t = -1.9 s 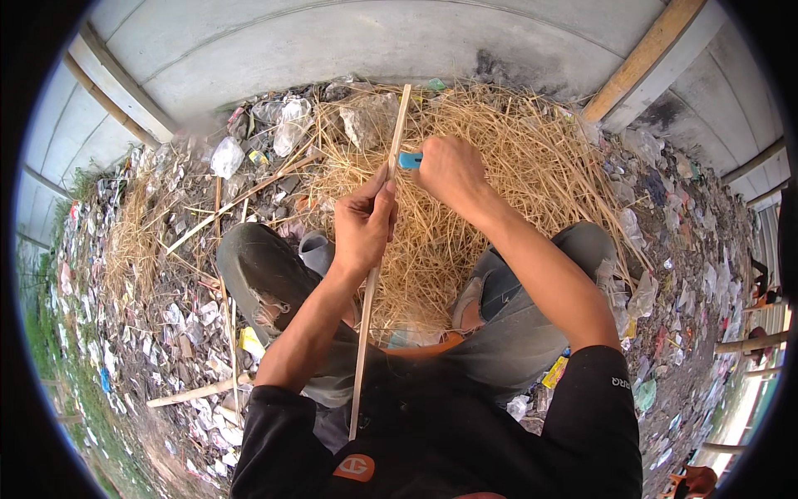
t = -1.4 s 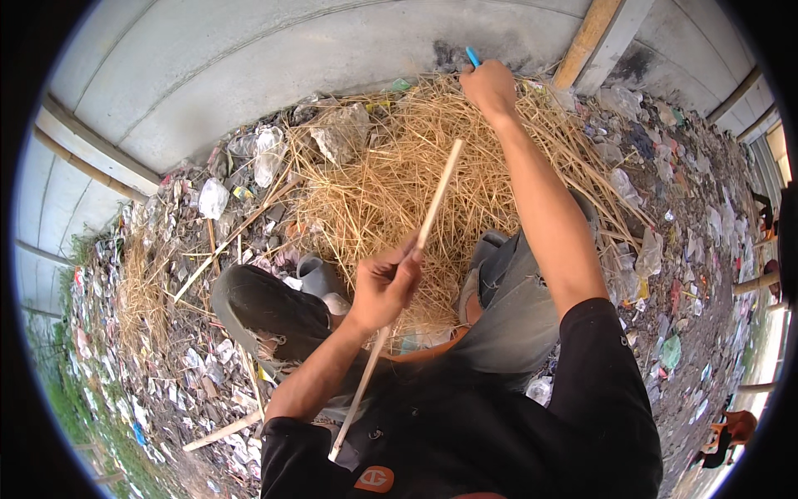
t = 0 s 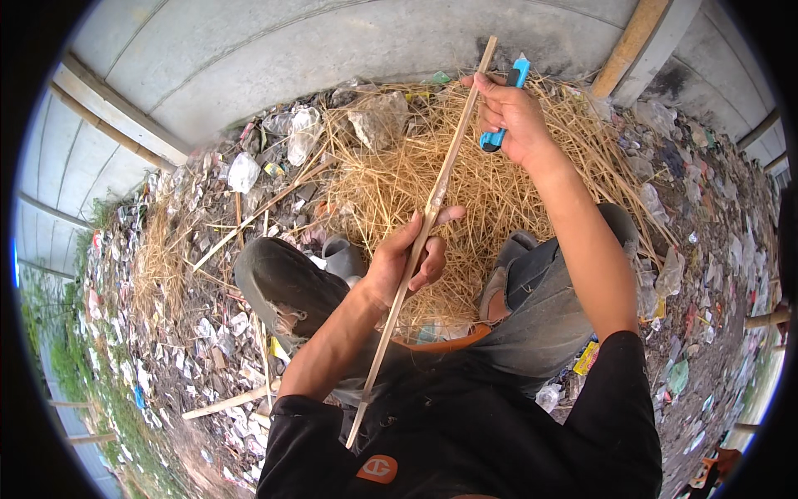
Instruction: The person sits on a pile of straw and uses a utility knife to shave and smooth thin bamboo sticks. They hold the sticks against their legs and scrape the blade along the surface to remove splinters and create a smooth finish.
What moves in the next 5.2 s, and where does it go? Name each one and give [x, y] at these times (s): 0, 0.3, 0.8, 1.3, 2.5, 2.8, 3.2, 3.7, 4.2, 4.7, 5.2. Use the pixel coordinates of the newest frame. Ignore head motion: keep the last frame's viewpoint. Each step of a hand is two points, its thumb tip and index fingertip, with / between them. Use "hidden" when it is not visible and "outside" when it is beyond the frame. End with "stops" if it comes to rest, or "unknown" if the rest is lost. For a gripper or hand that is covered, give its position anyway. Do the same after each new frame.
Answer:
blue utility knife: [506, 102] [468, 122] [456, 131] [447, 153] [456, 153] [459, 158] [447, 165] [435, 171] [427, 158] [489, 105] [411, 170]
thin pale bamboo stick: [423, 237] [408, 246] [412, 257] [407, 255] [433, 240] [410, 234] [398, 230] [384, 222] [392, 242] [376, 249] [389, 226]
left hand: [414, 211]/[458, 212] [415, 207]/[428, 187] [427, 222]/[433, 196] [417, 223]/[424, 196] [444, 232]/[458, 198] [421, 217]/[431, 186] [404, 211]/[412, 181] [390, 207]/[398, 177] [404, 205]/[410, 178] [381, 231]/[379, 201] [404, 212]/[389, 178]
right hand: [479, 72]/[465, 85] [452, 125]/[467, 140] [472, 148]/[474, 154] [460, 170]/[466, 174] [460, 169]/[472, 175] [454, 174]/[467, 176] [454, 179]/[465, 184] [446, 186]/[456, 189] [441, 161]/[450, 163] [492, 126]/[496, 130] [434, 175]/[442, 177]

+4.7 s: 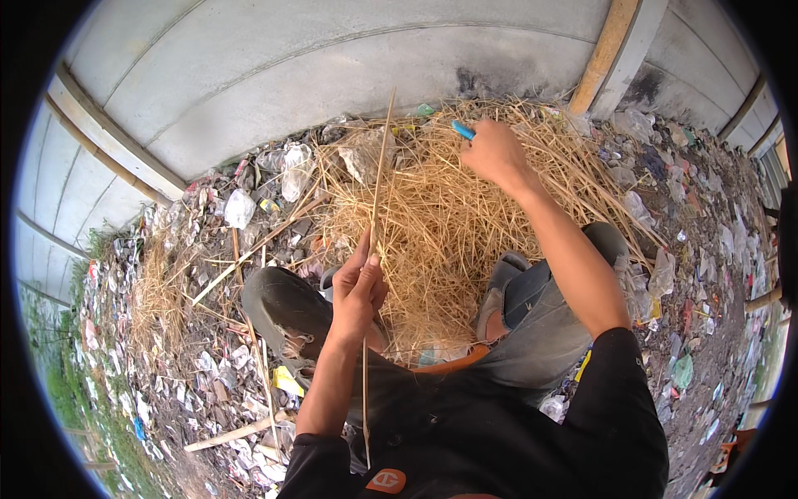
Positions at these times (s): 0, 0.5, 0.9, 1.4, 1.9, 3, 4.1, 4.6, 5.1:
blue utility knife: [466, 132] [398, 199] [469, 113] [463, 131] [436, 171] [418, 152] [414, 197] [415, 143] [406, 202]
thin pale bamboo stick: [370, 274] [382, 252] [432, 281] [393, 277] [378, 249] [398, 266] [388, 262] [392, 275] [362, 278]
left hand: [374, 257]/[370, 230] [394, 238]/[378, 208] [441, 297]/[428, 259] [396, 293]/[398, 270] [375, 258]/[387, 240] [402, 260]/[397, 228] [388, 269]/[386, 233] [391, 274]/[392, 245] [370, 277]/[365, 250]
right hand: [471, 152]/[474, 156] [419, 202]/[427, 204] [469, 128]/[474, 138] [457, 149]/[465, 152] [428, 191]/[445, 193] [425, 162]/[431, 170] [427, 210]/[437, 211] [430, 149]/[437, 156] [418, 209]/[425, 213]

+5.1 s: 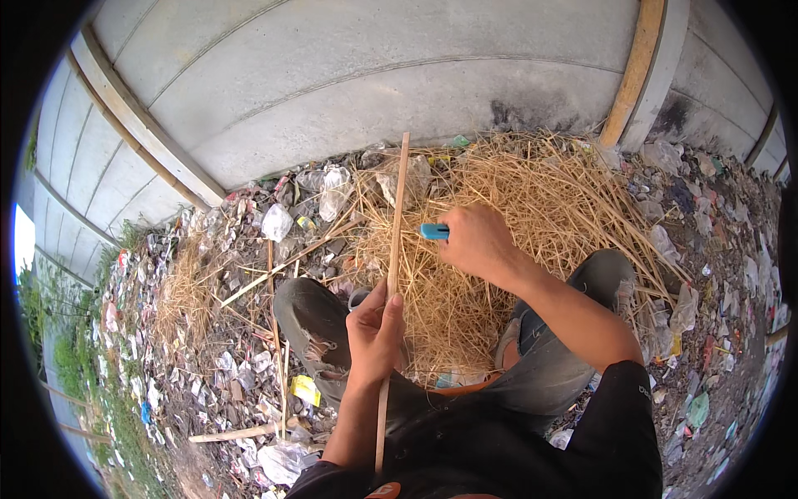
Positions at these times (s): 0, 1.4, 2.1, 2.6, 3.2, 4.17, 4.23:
blue utility knife: [438, 232] [578, 141] [710, 240] [672, 277] [636, 306] [646, 227] [640, 228]
thin pale bamboo stick: [390, 297] [457, 265] [465, 316] [641, 222] [640, 265] hidden hidden
rough brownish bamboo stick: [286, 364] [286, 364] [286, 364] [286, 364] [273, 364] [265, 357] [254, 351]
left hand: [398, 297]/[396, 272] [355, 381]/[364, 378] [322, 341]/[313, 326] [279, 331]/[264, 322] [295, 386]/[287, 384] [287, 376]/[286, 379] [282, 371]/[282, 374]
right hand: [448, 239]/[455, 243] [566, 101]/[564, 123] [712, 215]/[709, 215] [687, 338]/[682, 338] [628, 311]/[635, 310] [639, 223]/[642, 218] [642, 210]/[642, 202]

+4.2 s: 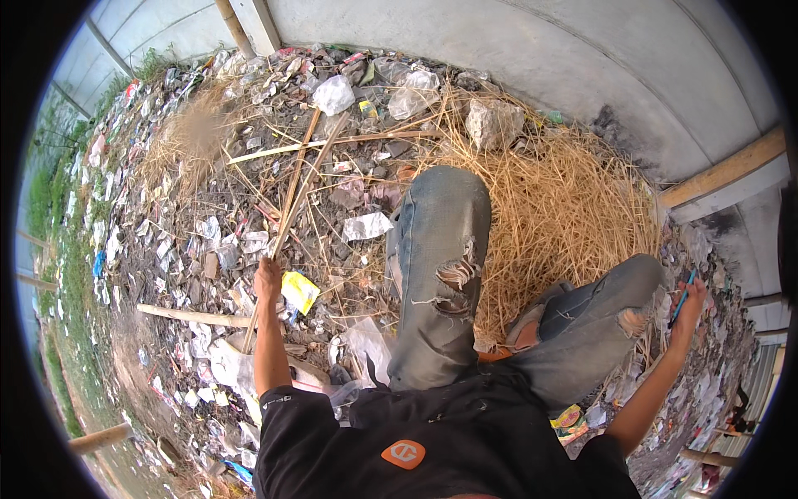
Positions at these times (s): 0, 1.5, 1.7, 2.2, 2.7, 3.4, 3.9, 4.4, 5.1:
blue utility knife: [682, 299] [636, 213] [631, 212] [626, 214] [614, 199] [575, 222] [568, 232] [546, 235] [559, 231]
rough brownish bamboo stick: [282, 235] [652, 251] [648, 253] [659, 265] [646, 243] [629, 245] [607, 245] [594, 247] [591, 252]
left hand: [278, 257]/[275, 260] [533, 264]/[544, 252] [556, 327]/[564, 310] [564, 243]/[560, 226] [530, 210]/[532, 198] [545, 220]/[538, 213] [542, 220]/[525, 231] [538, 220]/[522, 233] [541, 225]/[528, 227]
right hand: [692, 288]/[693, 282] [632, 184]/[616, 184] [626, 185]/[612, 185] [616, 188]/[605, 187] [596, 197]/[592, 183] [573, 233]/[566, 222] [565, 248]/[558, 235] [540, 247]/[543, 235] [553, 240]/[554, 226]

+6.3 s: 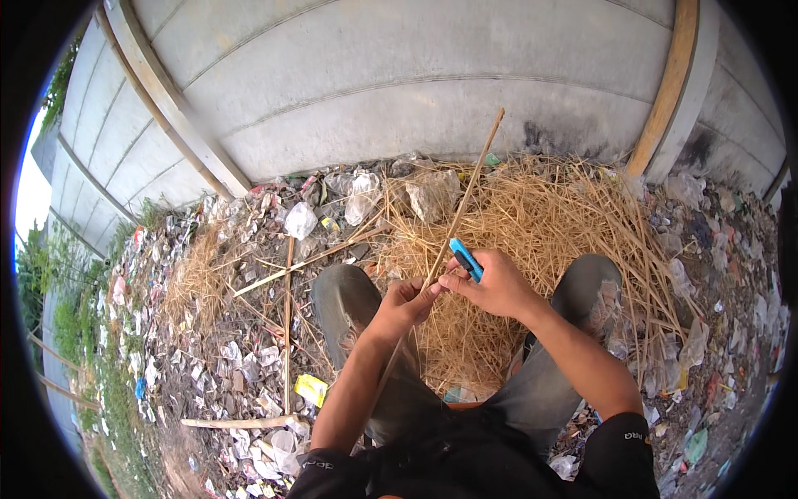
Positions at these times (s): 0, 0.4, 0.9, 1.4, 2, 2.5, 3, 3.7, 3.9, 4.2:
blue utility knife: [469, 262] [478, 261] [481, 259] [485, 256] [483, 162] [459, 198] [705, 84] [171, 159] [175, 215] [318, 184]
rough brownish bamboo stick: [428, 284] [437, 280] [440, 283] [443, 281] [413, 236] [409, 249] [414, 281] [377, 315] [365, 315] [379, 307]
left hand: [438, 285]/[439, 297] [440, 290]/[452, 290] [442, 294]/[452, 287] [444, 296]/[453, 283] [413, 212]/[435, 209] [404, 218]/[432, 217] [406, 234]/[440, 234] [358, 268]/[384, 263] [349, 271]/[377, 264] [369, 265]/[395, 260]
right hand: [444, 281]/[455, 269] [448, 267]/[460, 275] [450, 264]/[464, 271] [453, 261]/[462, 262] [472, 143]/[473, 174] [461, 196]/[473, 213] [724, 70]/[703, 53] [157, 166]/[155, 131] [176, 223]/[167, 202] [308, 191]/[312, 169]

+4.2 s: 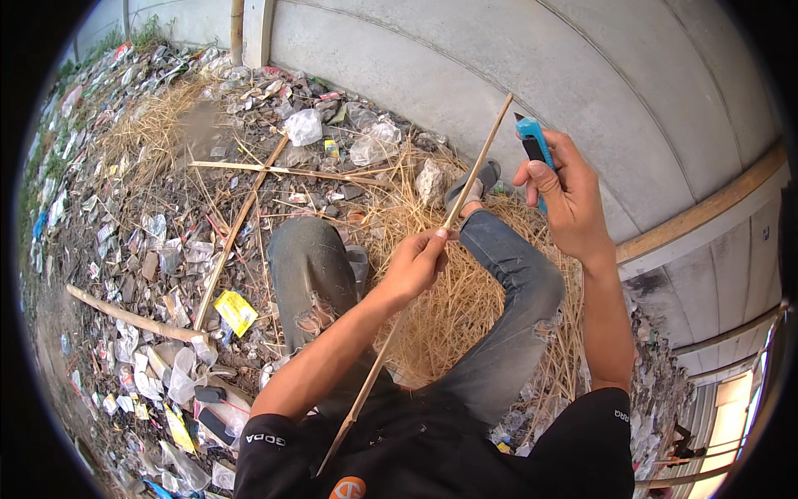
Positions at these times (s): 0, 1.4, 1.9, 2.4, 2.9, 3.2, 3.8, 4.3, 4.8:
blue utility knife: [536, 158] [649, 371] [672, 372] [701, 372] [537, 277] [464, 305] [539, 257] [508, 289] [479, 300]
rough brownish bamboo stick: [421, 274] [485, 321] [430, 299] [424, 308] [431, 315] [439, 307] [446, 350] [458, 308] [455, 314]
left hand: [443, 232]/[458, 239] [484, 329]/[477, 330] [434, 295]/[432, 310] [435, 299]/[433, 313] [446, 308]/[445, 314] [455, 305]/[456, 301] [441, 350]/[444, 331] [465, 295]/[474, 290] [466, 310]/[463, 295]
right hand: [536, 159]/[526, 137] [662, 373]/[659, 366] unknown

